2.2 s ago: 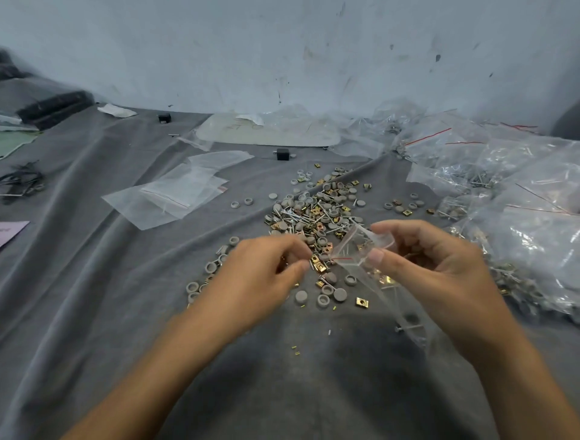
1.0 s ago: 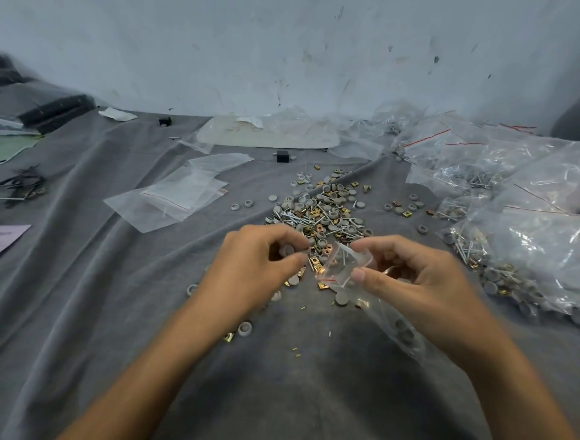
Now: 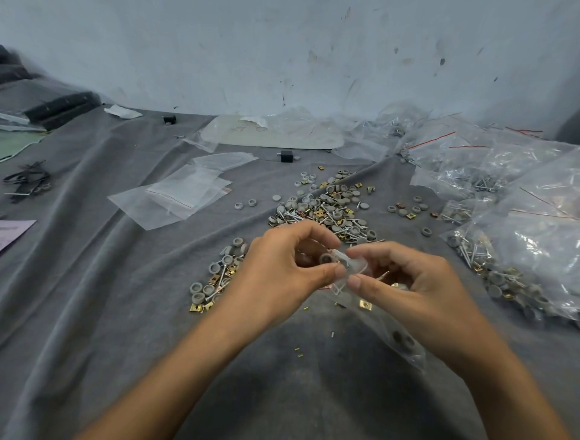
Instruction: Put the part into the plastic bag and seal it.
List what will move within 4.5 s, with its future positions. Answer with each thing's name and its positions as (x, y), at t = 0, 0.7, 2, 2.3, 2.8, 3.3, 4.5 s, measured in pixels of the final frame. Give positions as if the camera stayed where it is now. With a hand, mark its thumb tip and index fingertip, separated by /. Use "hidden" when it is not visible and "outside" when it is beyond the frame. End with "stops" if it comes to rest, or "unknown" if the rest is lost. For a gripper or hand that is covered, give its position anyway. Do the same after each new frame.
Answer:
clear zip bag with red seal line: (377, 307) (381, 294) (382, 298) (382, 302) (387, 285) (388, 287) (385, 293)
left hand: (343, 273)/(340, 249) (291, 235)/(294, 234) (300, 254)/(294, 258) (348, 258)/(346, 258) (309, 271)/(299, 268) (323, 288)/(319, 270) (316, 249)/(320, 239)
right hand: (350, 284)/(345, 256) (375, 268)/(369, 240) (366, 271)/(363, 248) (363, 271)/(358, 248) (386, 255)/(382, 235) (386, 255)/(380, 235) (379, 260)/(373, 241)

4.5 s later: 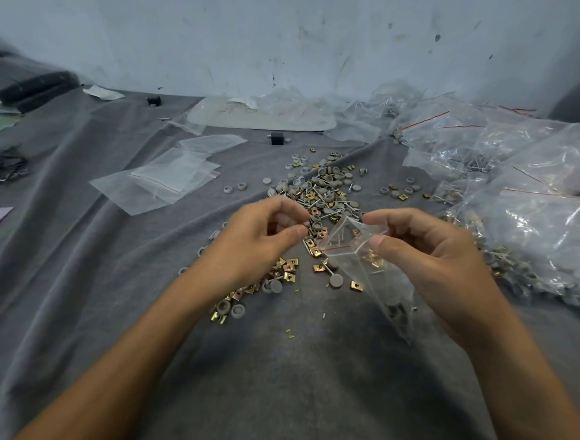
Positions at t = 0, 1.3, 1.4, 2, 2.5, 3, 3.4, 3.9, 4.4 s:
brass clip nut: hidden hidden hidden hidden hidden (286, 219) (285, 207) (313, 218) hidden
left hand: (306, 230)/(310, 220) (321, 238)/(338, 221) (331, 236)/(339, 217) (301, 265)/(301, 261) (299, 248)/(298, 249) (283, 219)/(294, 211) (290, 215)/(296, 213) (304, 217)/(319, 204) (293, 209)/(300, 215)
right hand: (370, 240)/(363, 220) (358, 249)/(351, 228) (358, 248)/(351, 227) (365, 245)/(359, 225) stops

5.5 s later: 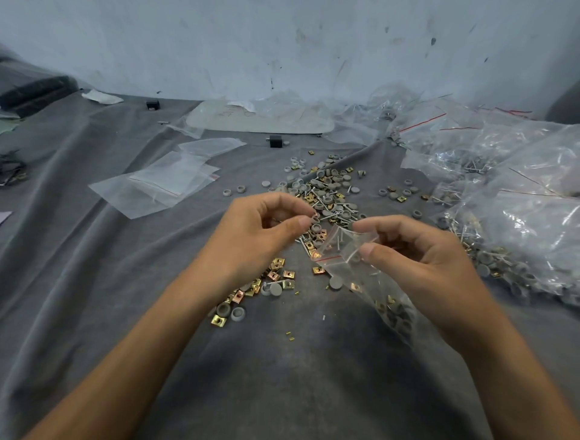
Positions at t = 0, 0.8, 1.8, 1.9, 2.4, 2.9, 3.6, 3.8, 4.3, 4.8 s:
clear zip bag with red seal line: (370, 279) (368, 279) (372, 278) (376, 271) (384, 247) (379, 252) (363, 256) (362, 258) (360, 263) (360, 269)
pair of silver screws: hidden hidden hidden hidden hidden hidden hidden hidden (251, 210) (331, 243)
left hand: (308, 222)/(310, 214) (289, 253)/(289, 256) (322, 233)/(322, 222) (304, 217)/(307, 210) (239, 261)/(235, 266) (250, 262)/(233, 266) (252, 277)/(239, 281) (249, 249)/(239, 258) (247, 219)/(248, 208) (320, 247)/(334, 238)
right hand: (361, 248)/(354, 228) (360, 249)/(352, 230) (364, 246)/(358, 225) (376, 240)/(367, 222) (414, 213)/(409, 199) (408, 217)/(398, 201) (391, 228)/(376, 210) (388, 229)/(371, 210) (375, 233)/(362, 214) (358, 238)/(348, 221)

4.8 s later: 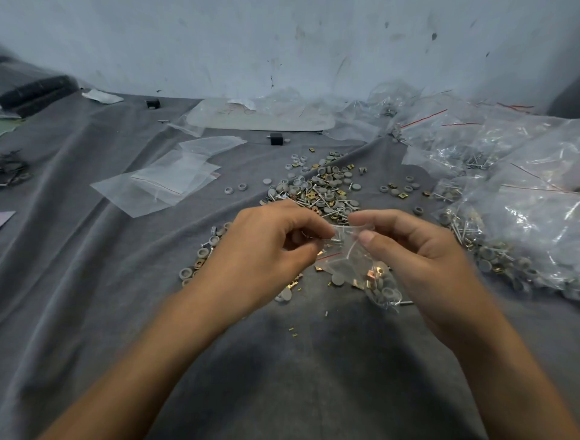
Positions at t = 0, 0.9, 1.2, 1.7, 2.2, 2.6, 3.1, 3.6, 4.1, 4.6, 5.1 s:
left hand: (322, 243)/(336, 235) (285, 249)/(282, 252) (281, 272)/(278, 274) (288, 257)/(282, 263) (304, 213)/(304, 208) (207, 242)/(198, 247) (219, 258)/(213, 261) (235, 268)/(225, 274) (217, 251)/(218, 254) (250, 216)/(258, 214) (261, 222)/(270, 223)
right hand: (360, 234)/(350, 217) (376, 225)/(366, 209) (376, 227)/(367, 209) (371, 229)/(360, 213) (367, 231)/(357, 215) (376, 227)/(365, 210) (379, 230)/(364, 209) (372, 231)/(361, 213) (369, 230)/(361, 214) (359, 233)/(351, 216) (365, 229)/(356, 215)

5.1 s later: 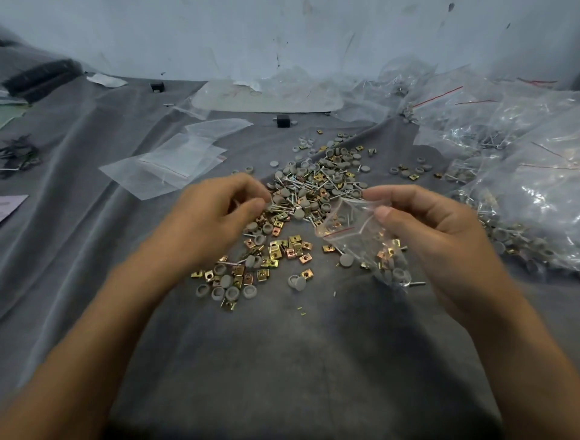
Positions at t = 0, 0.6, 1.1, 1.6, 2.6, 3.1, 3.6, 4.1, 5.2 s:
clear zip bag with red seal line: (366, 241) (361, 245) (359, 245) (364, 243) (363, 244) (364, 242) (365, 243) (366, 241) (379, 228)
left hand: (269, 202)/(278, 203) (252, 262)/(242, 265) (256, 237)/(237, 247) (251, 221)/(253, 218) (288, 209)/(280, 190) (271, 245)/(265, 248) (263, 241)/(255, 243) (304, 207)/(298, 216) (367, 187)/(372, 182)
right hand: (375, 208)/(366, 193) (368, 216)/(358, 198) (371, 216)/(357, 198) (371, 215)/(362, 196) (366, 217)/(356, 199) (374, 212)/(364, 195) (370, 214)/(361, 198) (372, 214)/(361, 196) (482, 161)/(415, 167)

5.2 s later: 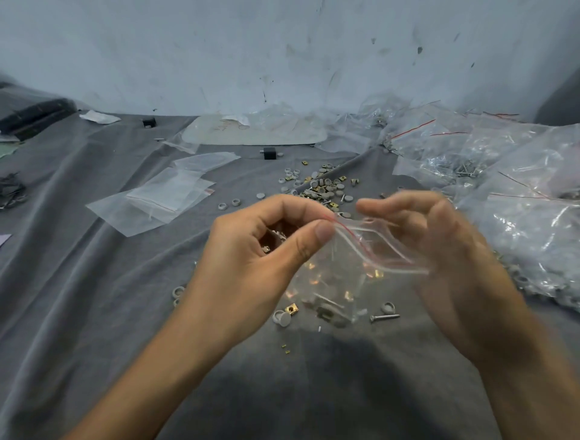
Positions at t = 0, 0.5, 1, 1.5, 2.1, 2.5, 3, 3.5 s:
clear zip bag with red seal line: (349, 270) (346, 273) (350, 282) (348, 273) (338, 270) (326, 262) (325, 254) (541, 203)
left hand: (335, 232)/(341, 226) (331, 217)/(331, 221) (349, 232)/(352, 233) (341, 228)/(347, 229) (320, 222)/(321, 226) (296, 211)/(296, 215) (243, 199)/(252, 193) (246, 216)/(252, 246)
right hand: (434, 210)/(381, 210) (343, 250)/(354, 204) (353, 246)/(360, 251) (345, 242)/(352, 245) (362, 242)/(367, 246) (375, 239)/(384, 239) (381, 223)/(383, 230) (540, 211)/(545, 192)

